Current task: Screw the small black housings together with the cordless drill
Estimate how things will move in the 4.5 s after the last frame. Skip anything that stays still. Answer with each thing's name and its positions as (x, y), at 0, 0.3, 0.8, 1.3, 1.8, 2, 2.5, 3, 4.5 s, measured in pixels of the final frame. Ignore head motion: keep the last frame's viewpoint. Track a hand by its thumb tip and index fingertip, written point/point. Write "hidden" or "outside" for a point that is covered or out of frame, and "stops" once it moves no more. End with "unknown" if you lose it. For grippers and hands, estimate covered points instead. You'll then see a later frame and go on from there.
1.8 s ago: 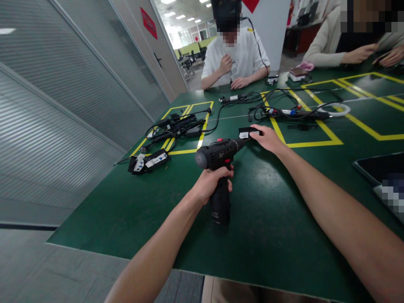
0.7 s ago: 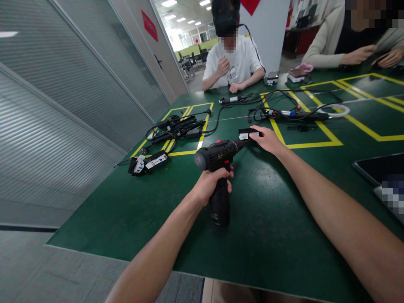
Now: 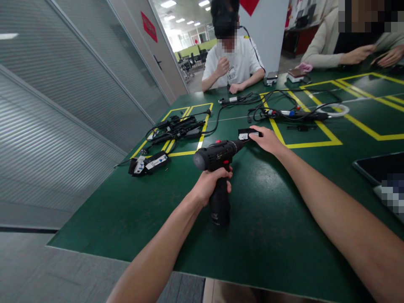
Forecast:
black cordless drill: (218, 167) (218, 166) (217, 166) (217, 167) (217, 166) (218, 167) (214, 171) (255, 194) (255, 208)
left hand: (230, 173)/(232, 171) (230, 172)/(232, 171) (228, 172)/(231, 171) (229, 172)/(232, 170) (229, 172)/(232, 170) (229, 172)/(235, 168) (230, 178)/(232, 170) (257, 204)/(253, 189) (250, 140)/(250, 130)
right hand: (252, 135)/(250, 127) (252, 135)/(250, 127) (252, 135)/(250, 127) (252, 135)/(250, 128) (252, 135)/(250, 128) (250, 137)/(250, 127) (252, 133)/(250, 126) (285, 117)/(271, 121) (273, 119)/(266, 120)

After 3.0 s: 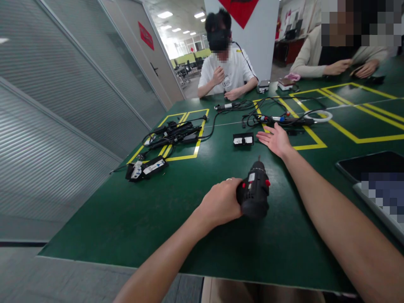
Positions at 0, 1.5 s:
black cordless drill: (250, 195) (251, 210)
left hand: (251, 204)/(247, 191) (244, 145)/(244, 135)
right hand: (276, 123)/(264, 127) (264, 125)/(258, 126)

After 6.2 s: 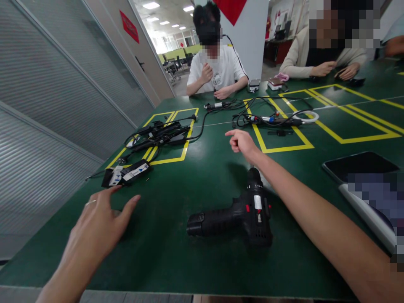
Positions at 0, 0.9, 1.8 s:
left hand: (138, 199)/(121, 188) (212, 178)/(215, 173) (213, 181)/(215, 170)
right hand: (233, 140)/(226, 135) (209, 177)/(200, 163) (205, 152)/(198, 163)

